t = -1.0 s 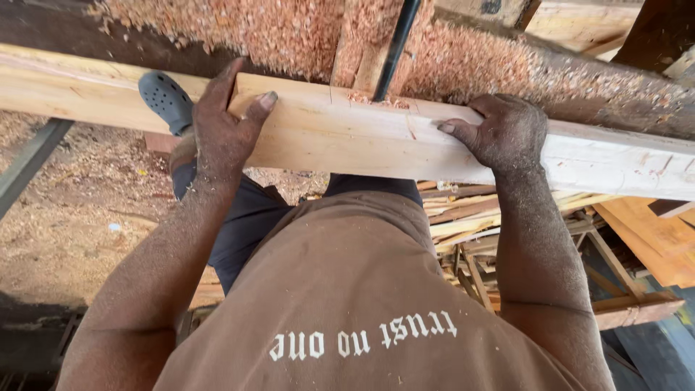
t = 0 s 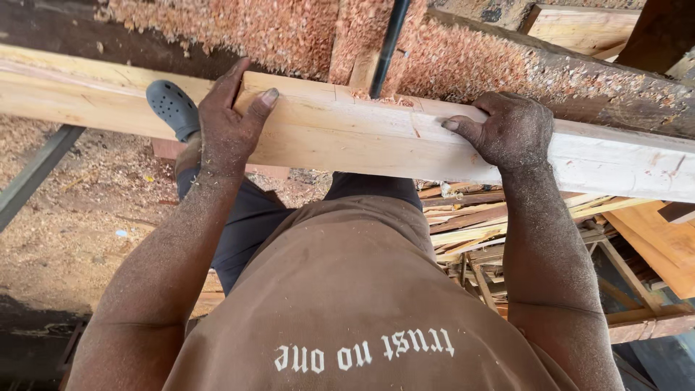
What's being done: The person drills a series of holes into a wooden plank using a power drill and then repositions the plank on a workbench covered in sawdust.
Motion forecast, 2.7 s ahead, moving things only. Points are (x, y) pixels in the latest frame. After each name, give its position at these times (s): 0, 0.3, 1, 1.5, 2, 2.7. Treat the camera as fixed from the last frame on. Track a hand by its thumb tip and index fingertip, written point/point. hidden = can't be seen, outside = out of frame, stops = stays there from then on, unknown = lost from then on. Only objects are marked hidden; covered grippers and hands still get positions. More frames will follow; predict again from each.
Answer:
pale wooden plank with pencil marks: (460, 143) (458, 124) (459, 144) (462, 128) (461, 141) (455, 164)
left hand: (275, 93)/(248, 58) (265, 52)/(249, 16) (278, 97)/(250, 61) (275, 67)/(256, 41) (281, 93)/(253, 58) (280, 124)/(252, 90)
right hand: (444, 127)/(480, 109) (454, 101)/(489, 89) (450, 132)/(485, 113) (463, 104)/(496, 99) (457, 127)/(487, 110) (447, 152)/(481, 128)

